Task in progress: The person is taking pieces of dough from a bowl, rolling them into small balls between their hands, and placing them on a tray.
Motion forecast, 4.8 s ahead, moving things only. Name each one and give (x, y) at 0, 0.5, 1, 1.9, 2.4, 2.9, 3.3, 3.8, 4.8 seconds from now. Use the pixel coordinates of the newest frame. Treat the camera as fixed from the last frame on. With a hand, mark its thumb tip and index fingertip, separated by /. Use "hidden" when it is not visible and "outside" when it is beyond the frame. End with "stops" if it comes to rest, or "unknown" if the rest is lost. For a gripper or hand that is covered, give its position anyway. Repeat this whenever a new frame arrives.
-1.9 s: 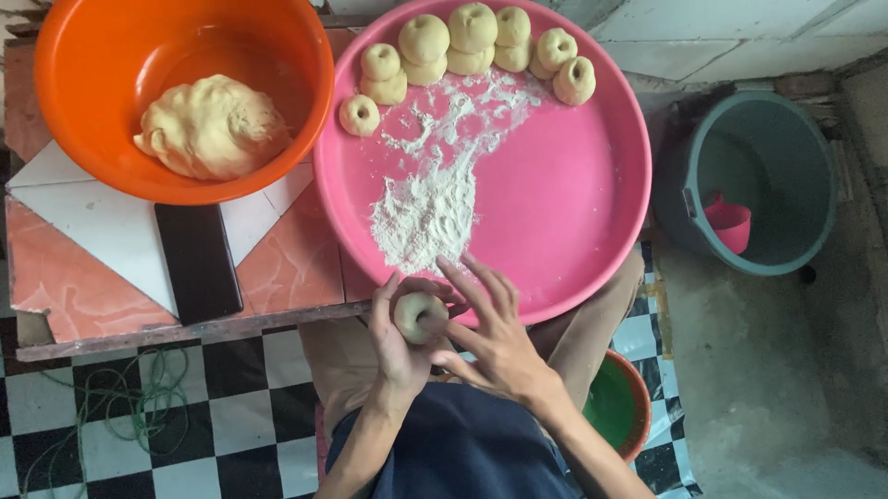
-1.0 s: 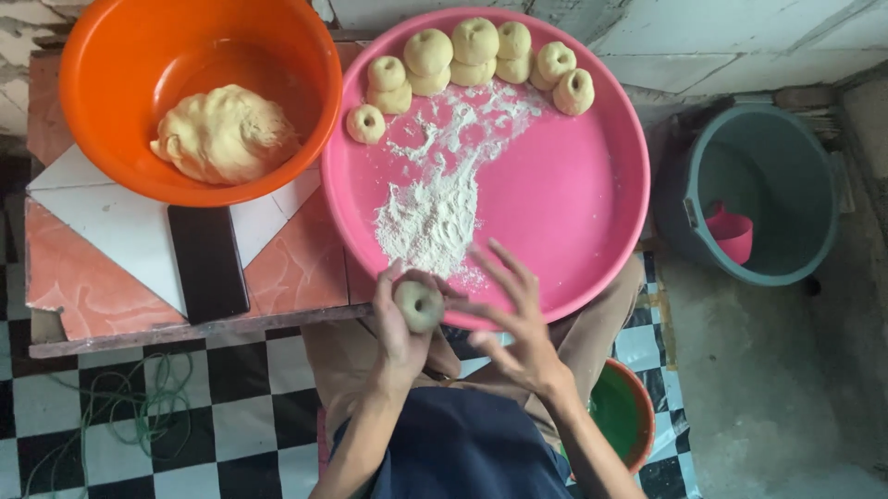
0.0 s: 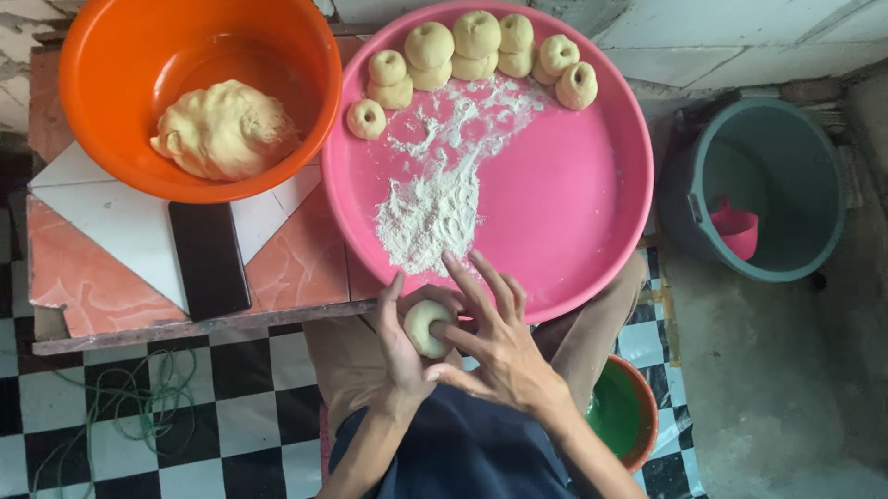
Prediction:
small dough ring: (429, 327) (423, 324) (442, 294) (409, 308) (418, 317) (423, 317) (431, 313) (423, 307) (429, 321)
left hand: (394, 279)/(448, 307) (409, 267)/(438, 301) (382, 278)/(422, 246) (388, 275)/(408, 243) (390, 281)/(421, 286) (411, 275)/(426, 297) (426, 274)/(439, 294) (412, 269)/(428, 263) (427, 269)/(441, 307)
right hand: (421, 371)/(440, 335) (409, 368)/(439, 335) (461, 302)/(464, 267) (474, 260)/(474, 216) (414, 369)/(435, 325) (412, 370)/(437, 329) (416, 348)/(443, 327) (462, 253)/(469, 217) (425, 368)/(455, 334)

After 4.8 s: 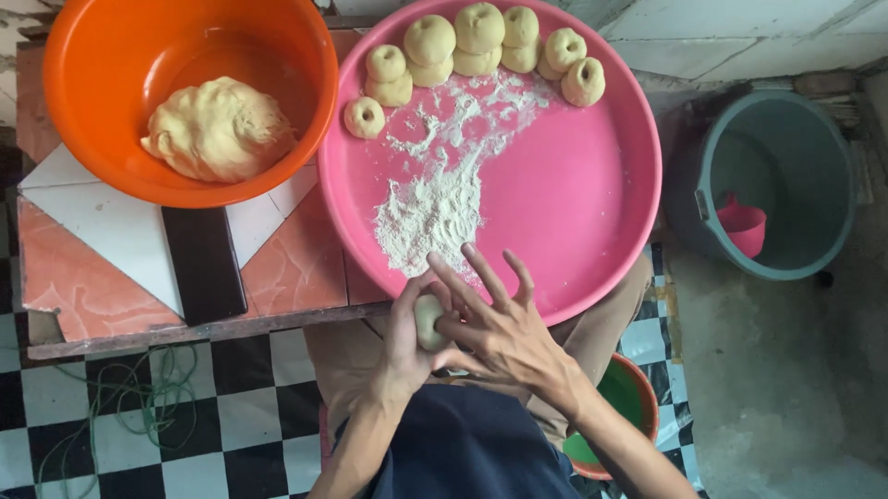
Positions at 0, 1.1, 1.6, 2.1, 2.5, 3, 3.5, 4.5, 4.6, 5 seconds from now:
small dough ring: (430, 322) (429, 316) (437, 327) (439, 326) (436, 322) (441, 331) stops
left hand: (429, 267)/(442, 307) (394, 278)/(440, 279) (417, 279)/(458, 298) (424, 273)/(455, 303) (401, 267)/(454, 295) (432, 278)/(460, 314) (443, 281)/(466, 315) (405, 283)/(446, 301) (407, 283)/(457, 306) (434, 272)/(461, 311)
right hand: (425, 372)/(456, 335) (445, 356)/(456, 312) (427, 372)/(450, 335) (423, 378)/(451, 336) (471, 375)/(464, 323) (431, 379)/(459, 345) (434, 369)/(452, 348) (474, 342)/(480, 318) (457, 368)/(462, 332) (433, 379)/(464, 341)

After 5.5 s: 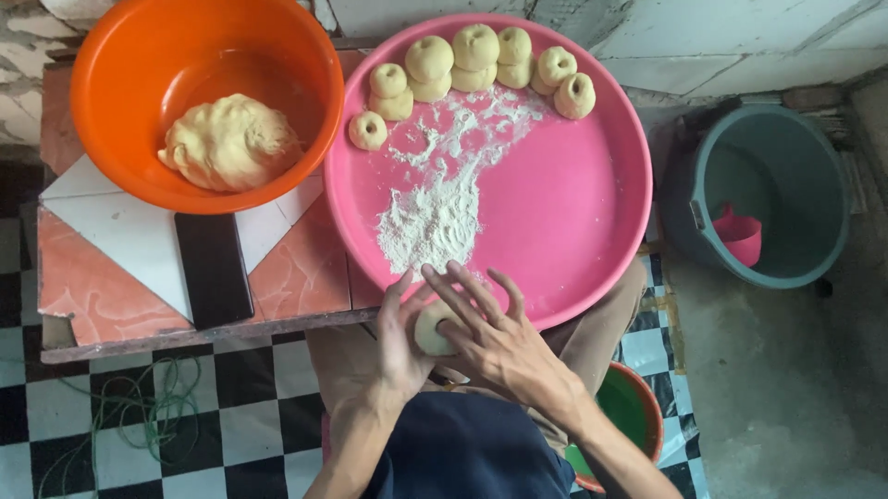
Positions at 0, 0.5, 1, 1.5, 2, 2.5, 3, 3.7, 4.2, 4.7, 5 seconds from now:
small dough ring: (436, 328) (436, 337) (436, 337) (427, 337) (422, 343) (422, 326) (444, 333) stops
left hand: (409, 276)/(444, 282) (419, 284)/(459, 315) (413, 284)/(459, 316) (381, 312)/(443, 315) (377, 327)/(441, 320) (385, 291)/(438, 297) (407, 285)/(460, 288) (422, 280)/(473, 284) (416, 278)/(483, 279) (422, 280)/(480, 283) (426, 283)/(485, 286)
right hand: (426, 354)/(446, 331) (431, 392)/(441, 345) (455, 358)/(444, 331) (437, 365)/(440, 340) (433, 364)/(434, 343) (488, 339)/(489, 329) (438, 372)/(451, 332) (454, 376)/(452, 337) (472, 360)/(456, 324) (453, 381)/(446, 337) (450, 383)/(449, 331)

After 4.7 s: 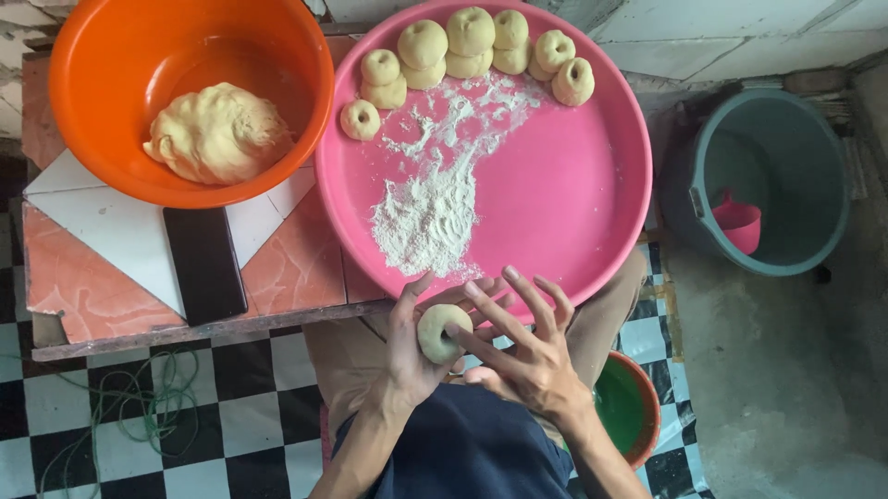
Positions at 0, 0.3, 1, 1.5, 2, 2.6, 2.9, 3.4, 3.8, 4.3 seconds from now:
small dough ring: (444, 333) (446, 334) (446, 335) (480, 293) (446, 320) (432, 319) (433, 302) (493, 216) (450, 140) (362, 96)
left hand: (426, 276)/(484, 280) (429, 279)/(489, 282) (445, 277)/(490, 300) (409, 289)/(449, 243) (402, 281)/(456, 282) (414, 269)/(451, 287) (402, 264)/(439, 247) (385, 276)/(364, 252) (358, 265)/(350, 259) (360, 260)/(355, 255)
right hand: (456, 380)/(449, 335) (454, 381)/(453, 329) (435, 396)/(464, 354) (497, 313)/(495, 281) (454, 363)/(463, 322) (415, 370)/(445, 338) (446, 329)/(450, 290) (494, 218)/(492, 199) (456, 137)/(459, 131) (368, 92)/(378, 91)

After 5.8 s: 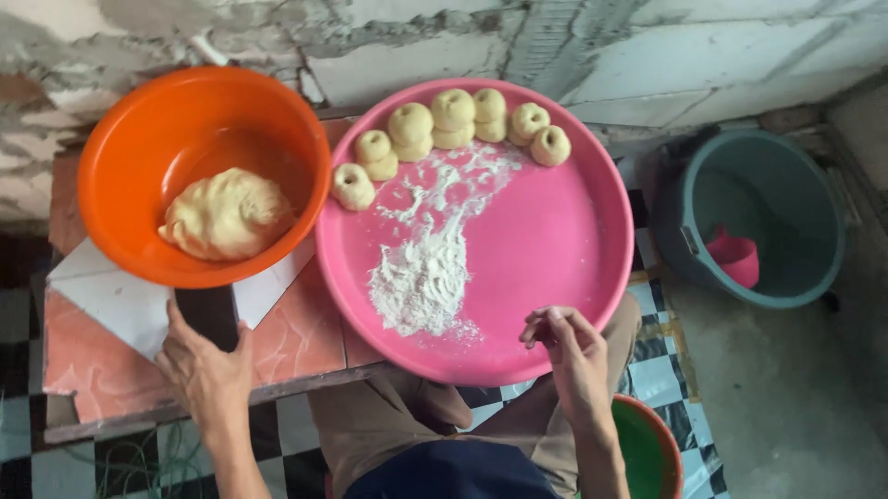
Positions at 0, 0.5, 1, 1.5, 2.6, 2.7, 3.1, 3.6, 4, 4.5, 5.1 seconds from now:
large lump of dough: (226, 213) (226, 213) (230, 209) (229, 207) (229, 214) (224, 213) (216, 212) (235, 201) (229, 205) (227, 201) (201, 202)
small ragged dough piece: hidden hidden hidden hidden hidden hidden (257, 196) (463, 131) (502, 289) (513, 283) (513, 283)
left hand: (242, 329)/(167, 303) (252, 322)/(162, 311) (222, 227)/(210, 175) (228, 220)/(230, 178) (214, 221)/(240, 177) (222, 212)/(237, 178) (230, 216)/(230, 183) (208, 206)/(234, 168) (255, 244)/(248, 180) (233, 215)/(264, 182) (246, 192)/(258, 182)
right hand: (556, 316)/(538, 315) (539, 319)/(520, 323) (256, 201)/(257, 185) (274, 225)/(259, 192) (274, 220)/(267, 208) (267, 215)/(264, 207) (245, 213)/(241, 203) (417, 189)/(413, 111) (493, 261)/(496, 255) (275, 210)/(253, 186) (288, 207)/(279, 196)

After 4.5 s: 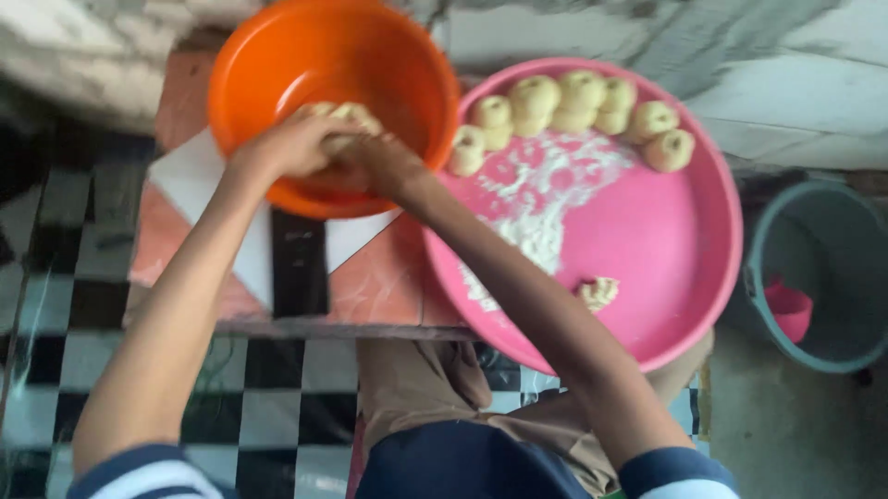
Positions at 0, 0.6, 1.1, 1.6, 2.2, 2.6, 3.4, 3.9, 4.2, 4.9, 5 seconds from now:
large lump of dough: (337, 140) (316, 136) (321, 139) (337, 140) (398, 164) stops
small ragged dough piece: (598, 292) (598, 292) (598, 292) (598, 292) (571, 294) (579, 292) (580, 315) (598, 318) (611, 336) (600, 341) (602, 341)
small ragged dough piece: hidden hidden (387, 154) (634, 225) (593, 287) hidden hidden hidden hidden hidden hidden
left hand: (335, 155)/(371, 130) (354, 136)/(367, 129) (361, 154)/(365, 142) (341, 171)/(380, 128) (365, 153)/(360, 113) (561, 333)/(573, 320) (544, 330)/(550, 322) (602, 344)/(584, 293) (603, 344)/(600, 319) stops
right hand: (366, 160)/(351, 131) (391, 160)/(385, 147) (400, 149)/(385, 148) (641, 290)/(635, 251) (591, 299)/(587, 287) (591, 282)/(614, 280) (585, 339)/(584, 292) (603, 316)/(590, 306) (599, 356)/(614, 302) (604, 358)/(612, 314) (592, 359)/(606, 320)

